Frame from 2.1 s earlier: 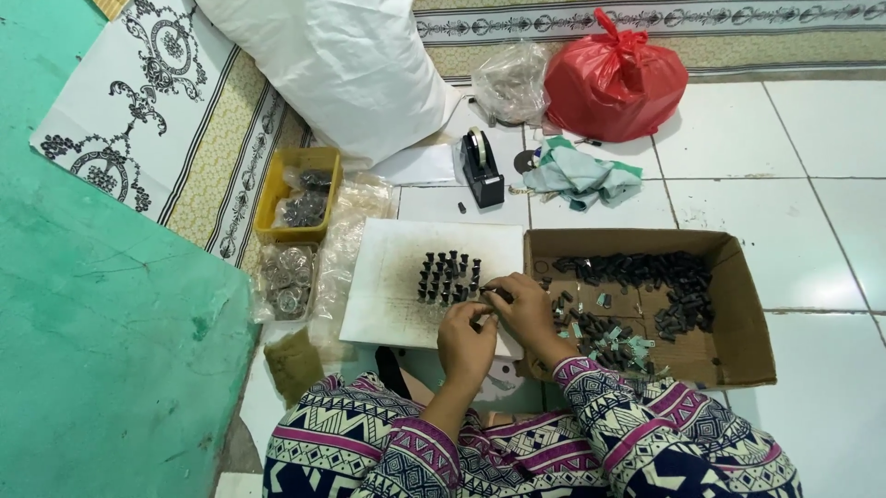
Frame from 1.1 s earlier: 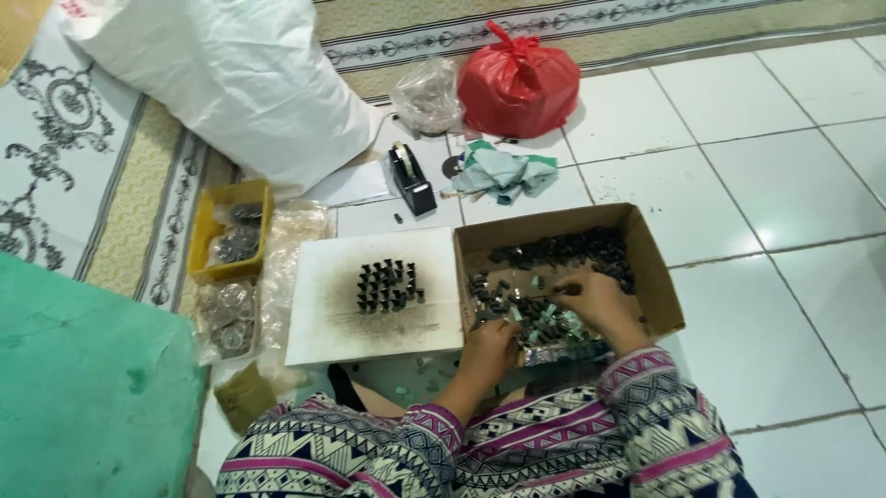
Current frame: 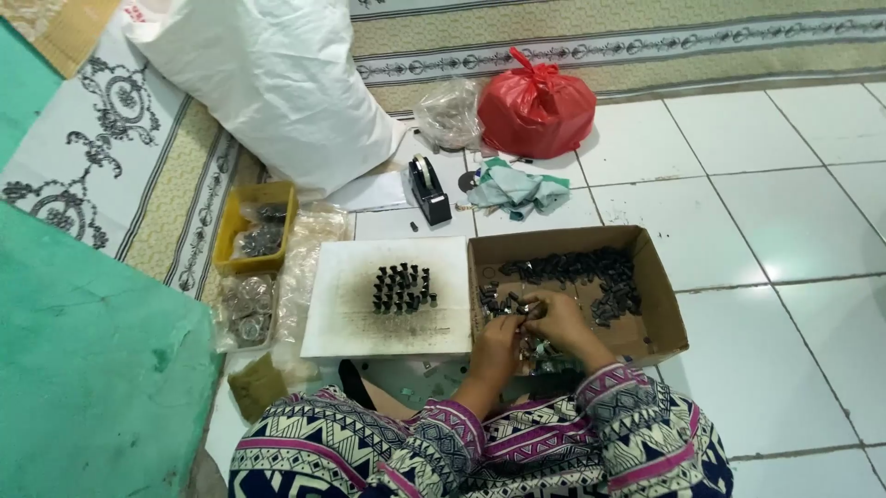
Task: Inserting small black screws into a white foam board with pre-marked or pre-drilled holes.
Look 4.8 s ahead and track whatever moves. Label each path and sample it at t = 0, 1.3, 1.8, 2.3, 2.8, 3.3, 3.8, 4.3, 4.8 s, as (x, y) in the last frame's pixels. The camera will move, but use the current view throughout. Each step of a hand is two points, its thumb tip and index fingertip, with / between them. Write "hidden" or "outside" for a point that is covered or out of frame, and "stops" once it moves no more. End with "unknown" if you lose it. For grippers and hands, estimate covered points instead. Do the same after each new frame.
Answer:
small dark stick tool: (532, 307) (471, 338) (474, 345) (457, 305) (446, 290) (460, 289) (571, 289) (557, 291) (543, 294)
small black screw: (523, 317) (463, 344) (467, 350) (434, 309) hidden hidden hidden hidden hidden
left hand: (515, 333)/(522, 317) (466, 354)/(461, 345) (465, 360)/(463, 351) (439, 323)/(436, 303) (433, 316)/(431, 272) (431, 310)/(432, 274) (506, 339)/(517, 325) (535, 319)/(537, 308) (530, 326)/(534, 308)
right hand: (528, 327)/(523, 305) (475, 338)/(470, 335) (474, 346)/(470, 344) (457, 313)/(455, 303) (446, 296)/(443, 289) (457, 294)/(450, 283) (567, 300)/(561, 286) (562, 304)/(565, 308) (554, 305)/(554, 311)

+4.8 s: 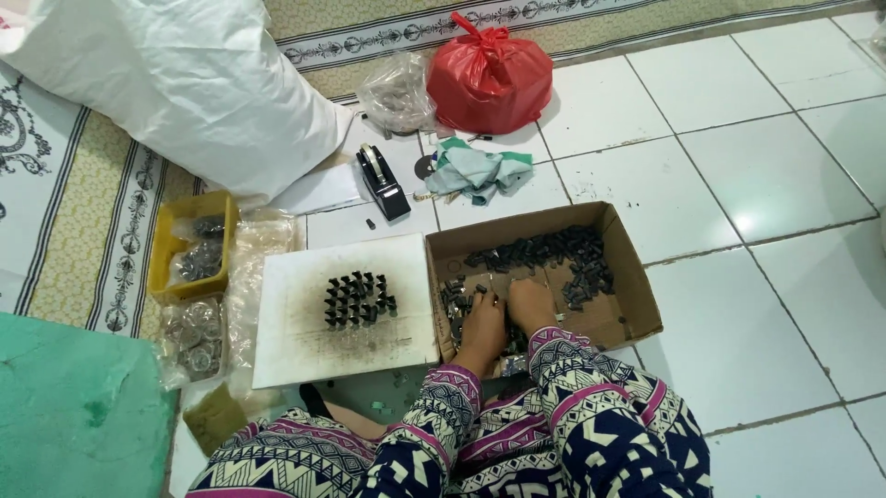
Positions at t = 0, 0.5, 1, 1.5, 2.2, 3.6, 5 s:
small dark stick tool: (501, 295) (489, 297) (434, 366) (421, 358) (428, 381) (407, 291) hidden
small black screw: hidden (475, 305) (427, 365) (423, 357) (429, 375) hidden (391, 297)
left hand: (496, 324)/(499, 304) (485, 324)/(478, 312) (424, 383)/(423, 377) (418, 378)/(417, 366) (418, 396)/(418, 386) (389, 321)/(387, 282) (513, 346)/(515, 321)
right hand: (520, 297)/(521, 304) (485, 309)/(488, 303) (435, 371)/(431, 367) (425, 363)/(420, 357) (428, 384)/(426, 381) (406, 300)/(398, 288) (538, 293)/(537, 300)

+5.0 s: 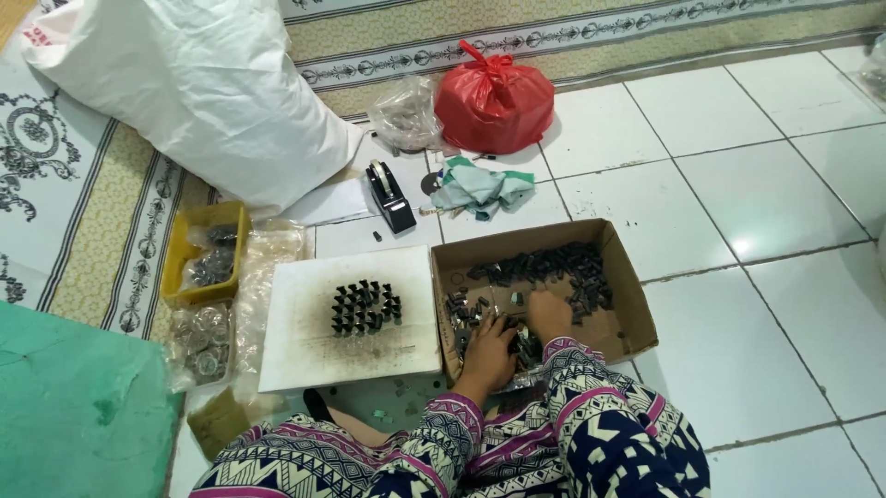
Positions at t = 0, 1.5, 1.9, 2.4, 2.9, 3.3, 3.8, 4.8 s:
small dark stick tool: hidden (429, 358) (428, 357) (436, 364) (414, 309) (407, 289) (430, 279) (488, 295)
small black screw: hidden (432, 354) (435, 352) (441, 361) (411, 308) hidden hidden (404, 291)
left hand: (513, 356)/(516, 331) (417, 378)/(422, 365) (418, 372)/(422, 358) (424, 380)/(429, 368) (401, 323)/(402, 301) (390, 313)/(389, 274) (403, 316)/(407, 289) (507, 336)/(514, 320)
right hand: (538, 306)/(537, 312) (430, 363)/(423, 355) (429, 358)/(423, 354) (434, 370)/(429, 365) (417, 316)/(416, 306) (405, 296)/(402, 288) (428, 290)/(423, 276) (535, 310)/(534, 313)

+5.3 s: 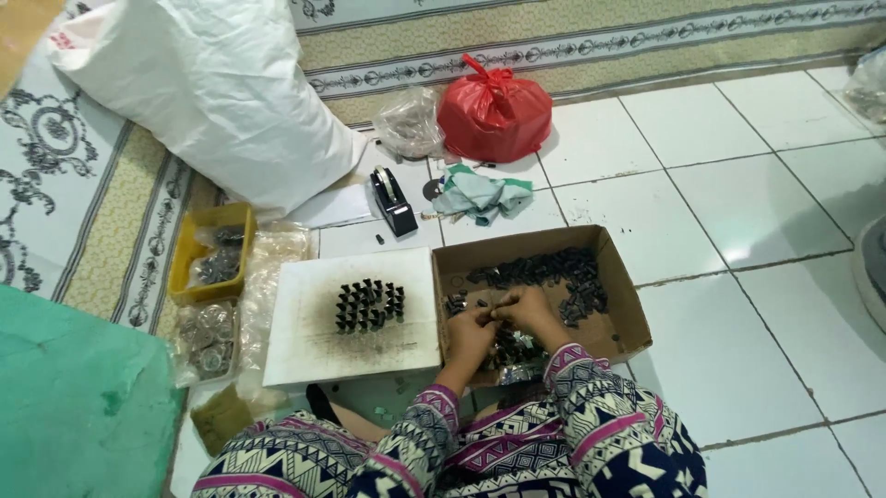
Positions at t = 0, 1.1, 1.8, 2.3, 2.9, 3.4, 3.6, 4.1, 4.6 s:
small dark stick tool: (504, 303) (432, 349) (434, 350) (407, 290) (410, 277) (464, 279) hidden hidden hidden
small black screw: (486, 317) (429, 348) (430, 352) (388, 290) (394, 286) stops
left hand: (495, 325)/(493, 317) (420, 364)/(421, 354) (418, 363)/(420, 355) (377, 290)/(384, 284) (400, 286)/(399, 266) (457, 319)/(459, 286) (488, 353)/(498, 328) (513, 350)/(513, 336) (503, 346)/(504, 347)
right hand: (497, 315)/(503, 308) (436, 352)/(430, 345) (434, 356)/(432, 351) (408, 292)/(413, 283) (405, 282)/(404, 273) (465, 287)/(463, 275) (527, 320)/(535, 322) (541, 313)/(548, 331) (530, 336)/(536, 334)

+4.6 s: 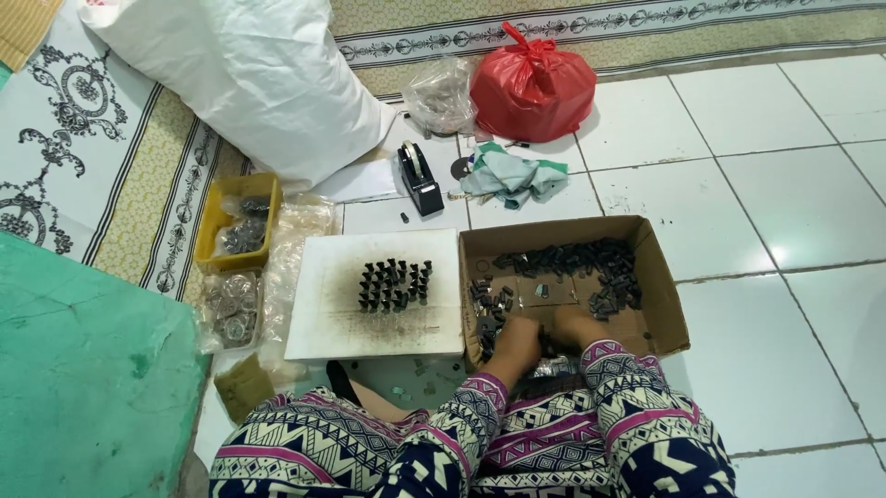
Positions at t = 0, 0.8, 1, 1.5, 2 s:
small dark stick tool: hidden (501, 303) (486, 322) (462, 346) (459, 348)
small black screw: hidden (486, 312) (475, 326) (453, 353) (443, 358)
left hand: (531, 341)/(531, 341) (502, 311)/(493, 303) (480, 329)/(474, 318) (453, 363)/(452, 353) (449, 360)/(450, 355)
right hand: (558, 331)/(564, 329) (505, 306)/(495, 313) (485, 322)/(477, 332) (463, 352)/(464, 347) (466, 353)/(466, 348)

